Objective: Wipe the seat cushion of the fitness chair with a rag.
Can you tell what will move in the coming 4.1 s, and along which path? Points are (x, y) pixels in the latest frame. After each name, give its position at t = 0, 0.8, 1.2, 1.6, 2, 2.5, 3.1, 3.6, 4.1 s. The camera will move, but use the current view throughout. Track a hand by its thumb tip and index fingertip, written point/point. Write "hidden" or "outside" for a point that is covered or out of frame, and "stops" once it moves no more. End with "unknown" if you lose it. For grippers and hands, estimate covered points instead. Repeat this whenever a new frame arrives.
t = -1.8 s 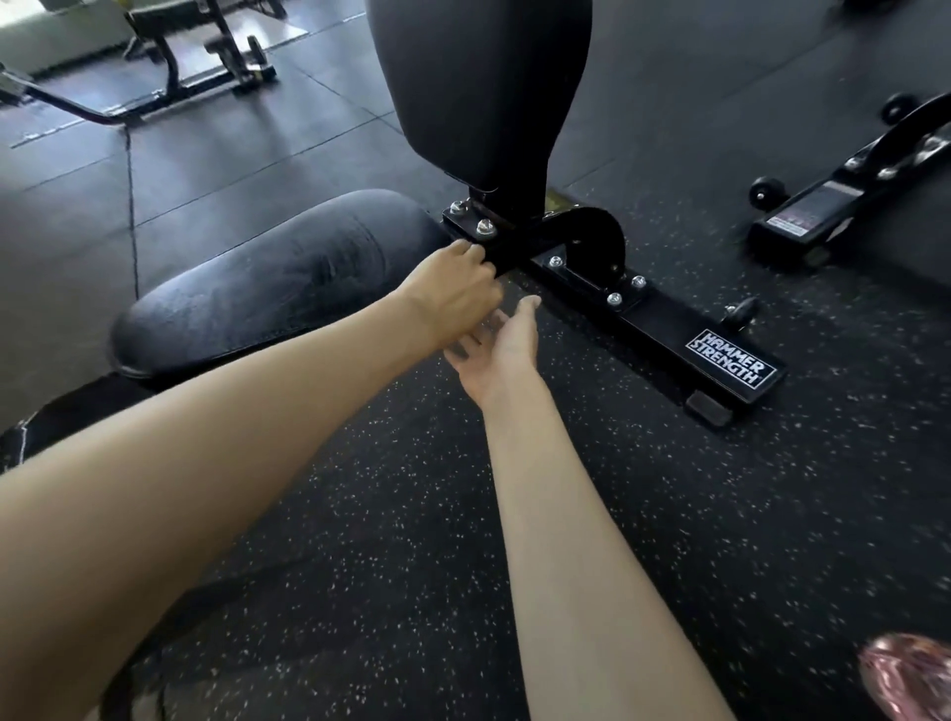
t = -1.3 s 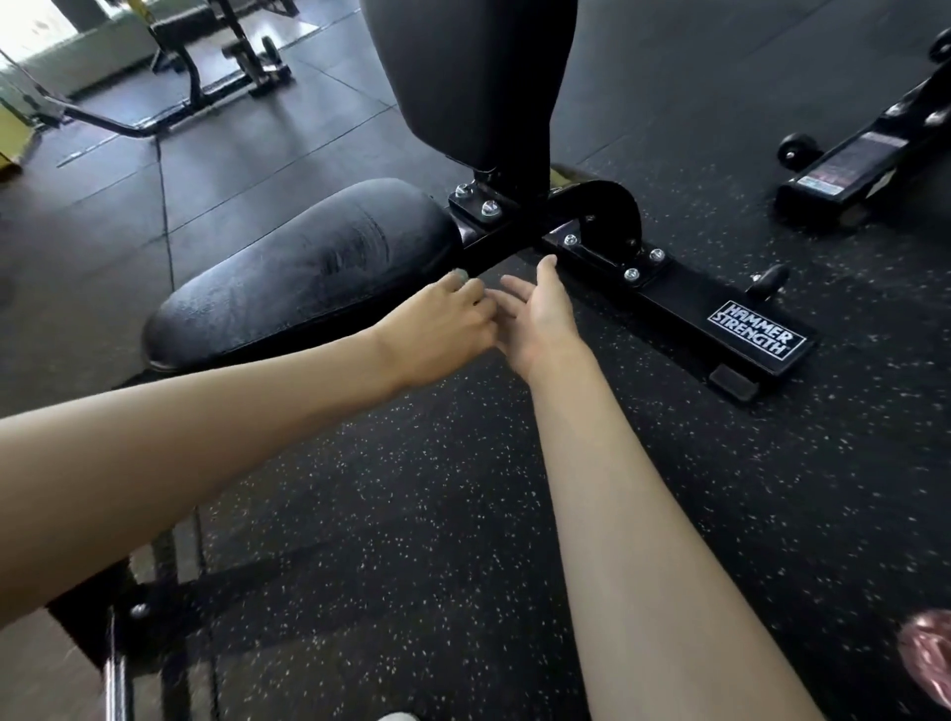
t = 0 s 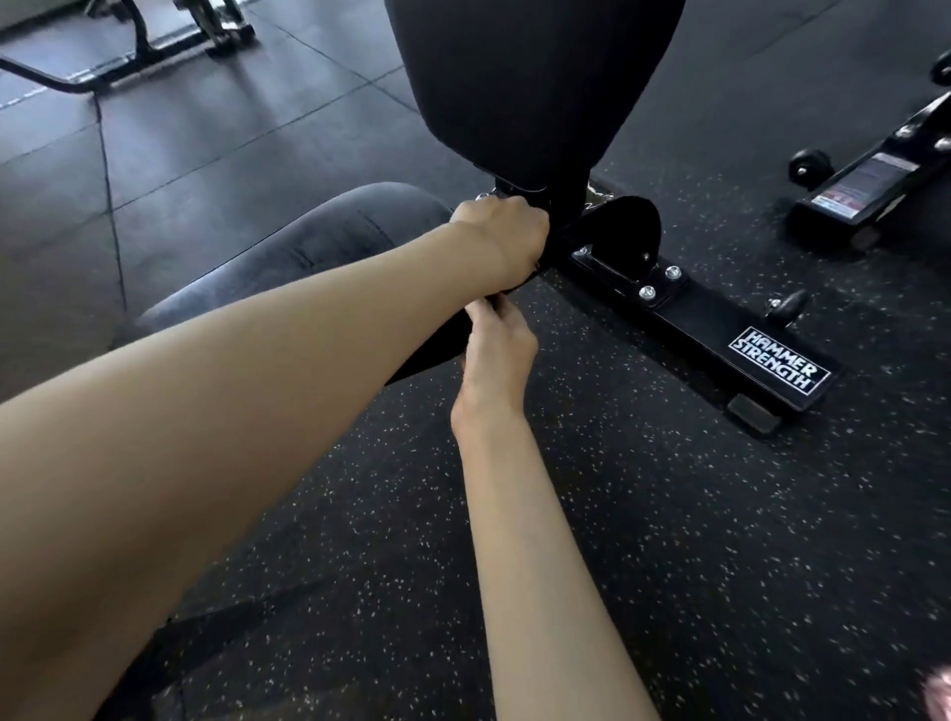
green rag with black-and-white trim: hidden hidden hidden hidden hidden hidden (481, 213) (405, 197) (335, 213)
left hand: (509, 235)/(513, 245) (518, 252)/(520, 258) (488, 210)/(496, 222) (498, 234)/(508, 241) (475, 219)/(502, 216) (477, 220)/(506, 234) (455, 201)/(483, 229) (375, 201)/(411, 202) (315, 219)/(346, 209)

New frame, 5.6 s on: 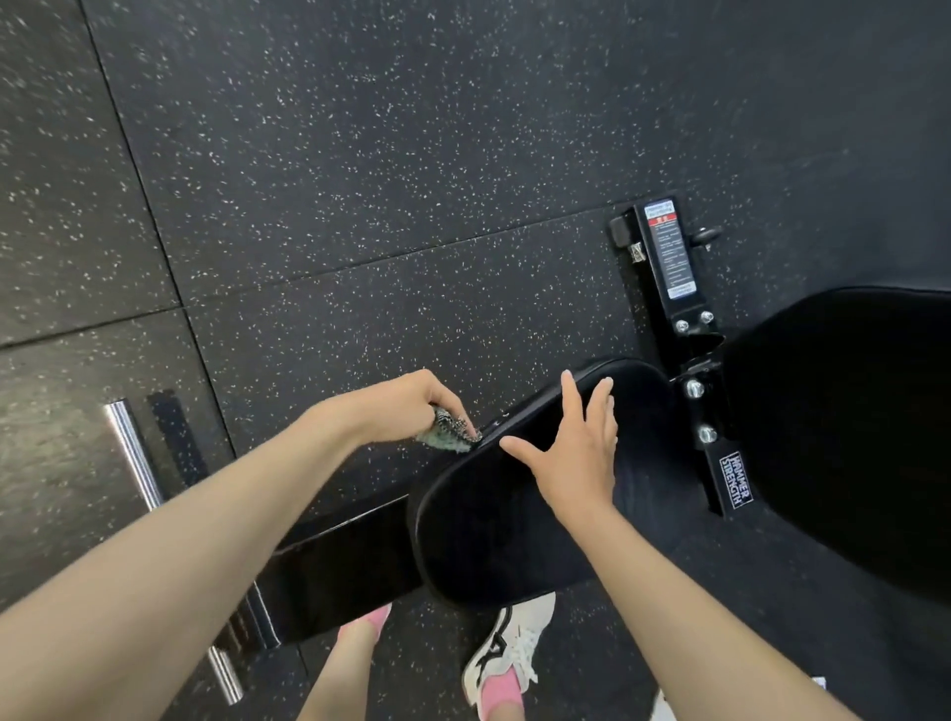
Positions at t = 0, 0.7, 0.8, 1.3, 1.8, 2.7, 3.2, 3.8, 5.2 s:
green rag with black-and-white trim: (447, 433) (513, 400) (511, 389) (590, 357) (640, 334) (555, 383) (685, 342) (902, 224) (541, 356)
left hand: (411, 421)/(479, 437) (465, 394)/(526, 393) (465, 379)/(528, 379) (544, 363)/(603, 357) (606, 335)/(649, 330) (514, 366)/(566, 388) (671, 318)/(677, 318) (902, 201)/(864, 217) (530, 347)/(550, 348)
right hand: (506, 435)/(571, 368) (522, 427)/(600, 364) (566, 406)/(620, 361) (643, 406)/(662, 358) (648, 418)/(678, 375) (646, 428)/(671, 384) (680, 430)/(668, 409) (738, 319)/(743, 349) (425, 429)/(475, 508)

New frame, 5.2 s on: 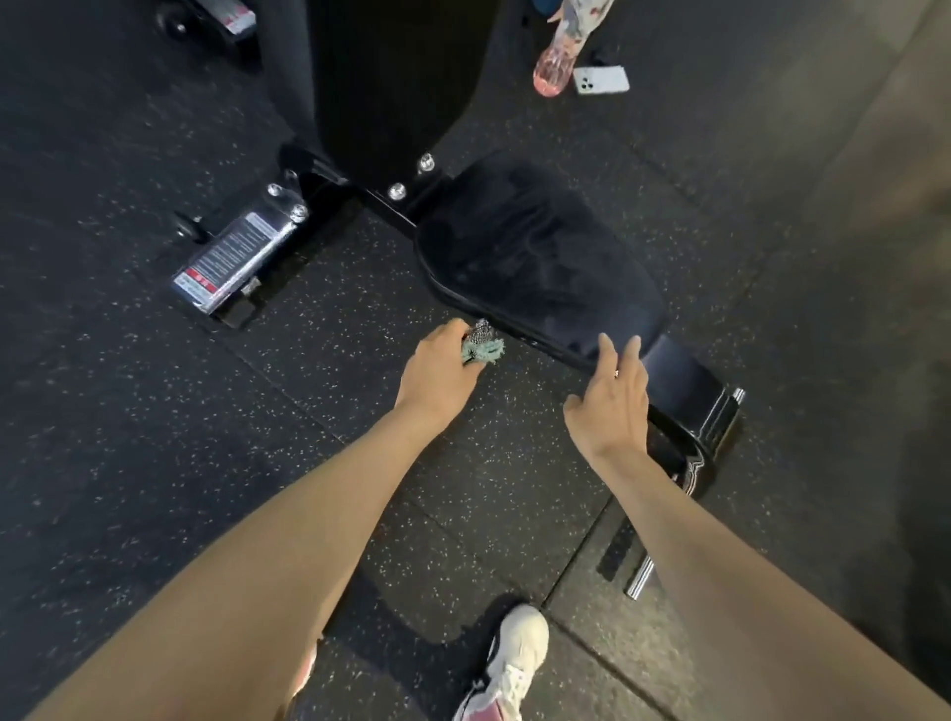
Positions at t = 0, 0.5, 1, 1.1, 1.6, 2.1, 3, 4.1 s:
green rag with black-and-white trim: (481, 345) (517, 368) (545, 379) (554, 382) (613, 384) (520, 340) (461, 320) (590, 377)
left hand: (482, 358)/(468, 341) (514, 380)/(507, 351) (536, 378)/(539, 368) (544, 375)/(547, 368) (590, 376)/(604, 374) (516, 350)/(506, 341) (463, 330)/(443, 321) (570, 385)/(582, 373)
right hand: (578, 395)/(612, 331) (576, 383)/(624, 347) (588, 355)/(623, 345) (591, 355)/(621, 343) (611, 368)/(677, 352) (577, 356)/(617, 331) (581, 362)/(617, 336) (640, 398)/(661, 362)

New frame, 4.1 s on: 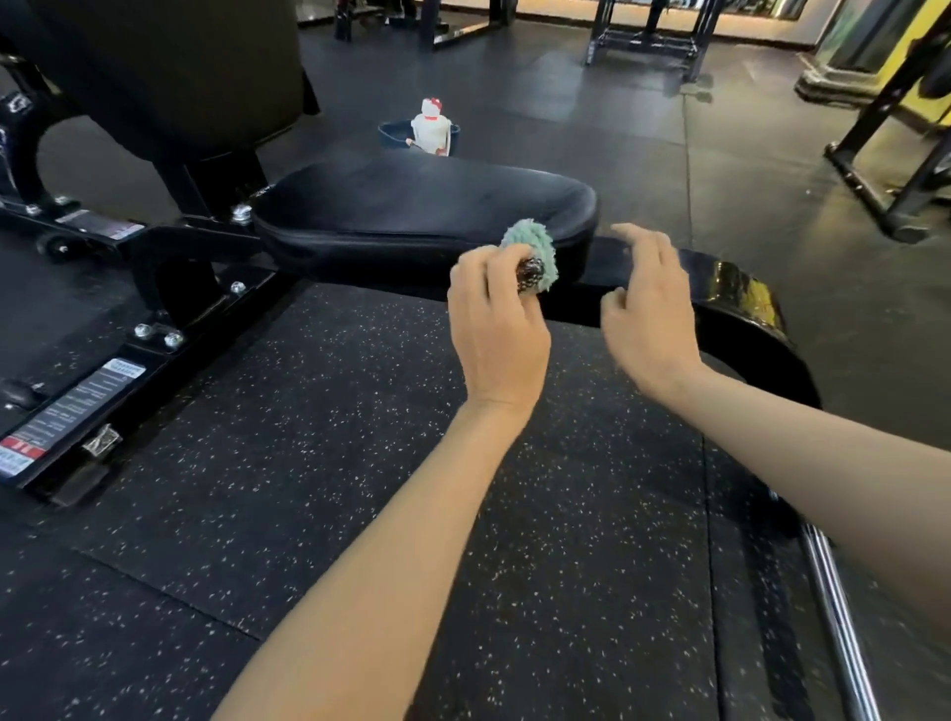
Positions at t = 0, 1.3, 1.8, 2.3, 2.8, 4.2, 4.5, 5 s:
green rag with black-and-white trim: (530, 254) hidden (554, 295) (635, 175) (606, 196) (564, 242) (544, 247) (456, 294)
left hand: (513, 286)/(518, 255) (613, 243)/(626, 244) (542, 260)/(573, 290) (613, 174)/(629, 131) (564, 191)/(578, 158) (325, 222)/(316, 181) (352, 249)/(326, 203) (342, 285)/(293, 239)
right hand: (626, 294)/(617, 224) (639, 251)/(632, 254) (649, 248)/(642, 245) (636, 126)/(622, 149) (620, 213)/(611, 181) (559, 269)/(570, 246) (528, 278)/(554, 253) (454, 321)/(456, 293)

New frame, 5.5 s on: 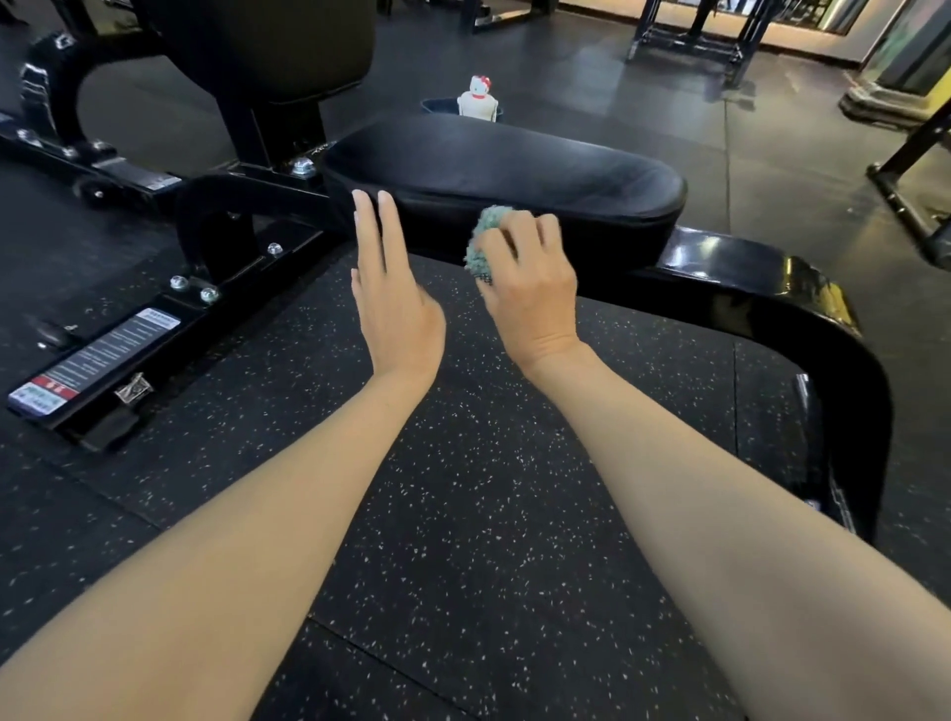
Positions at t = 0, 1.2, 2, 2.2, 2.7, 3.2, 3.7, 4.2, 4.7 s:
green rag with black-and-white trim: (487, 242) (371, 273) (375, 251) (324, 250) (374, 283) (342, 310) (354, 327) (361, 339) (347, 348)
left hand: (399, 288)/(374, 193) (369, 220)/(407, 263) (362, 289)/(347, 229) (323, 262)/(305, 251) (369, 304)/(358, 287) (336, 320)/(341, 289) (342, 336)/(362, 306) (337, 340)/(339, 300) (327, 334)/(343, 342)
right hand: (498, 253)/(492, 245) (348, 305)/(363, 248) (467, 267)/(440, 201) (478, 270)/(445, 211) (503, 276)/(456, 231) (397, 290)/(383, 275) (361, 319)/(346, 298) (376, 305)/(381, 306) (371, 355)/(357, 321)

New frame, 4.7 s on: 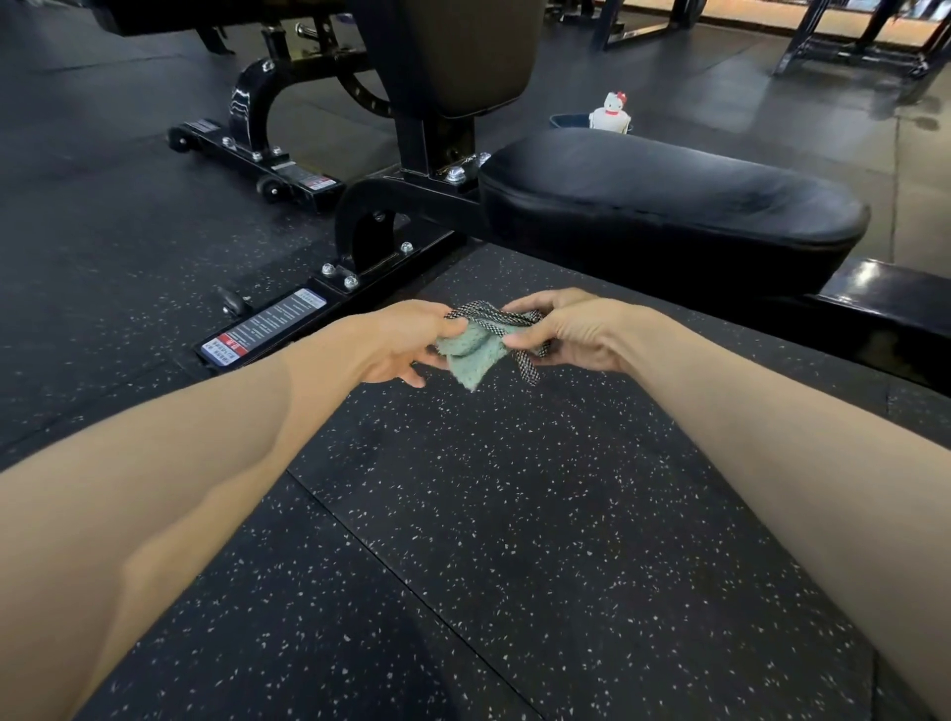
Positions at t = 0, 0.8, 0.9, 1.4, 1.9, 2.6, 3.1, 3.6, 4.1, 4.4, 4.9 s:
green rag with black-and-white trim: (483, 342) (499, 343) (494, 342) (507, 346) (457, 336) (460, 346) (479, 341) (453, 311) (500, 294) (487, 276) (522, 331)
left hand: (467, 327)/(479, 336) (487, 323)/(479, 330) (505, 311)/(492, 316) (488, 303)/(502, 319) (434, 288)/(448, 289) (465, 265)/(484, 273) (457, 274)/(472, 285) (493, 234)/(498, 238) (540, 242)/(541, 221) (533, 223)/(514, 193) (481, 267)/(484, 275)
right hand: (506, 352)/(495, 318) (505, 291)/(489, 306) (498, 292)/(482, 312) (514, 299)/(521, 296) (521, 343)/(511, 338) (484, 354)/(479, 332) (488, 297)/(487, 311) (581, 249)/(575, 216) (609, 244)/(617, 173) (628, 250)/(629, 179) (602, 261)/(619, 183)

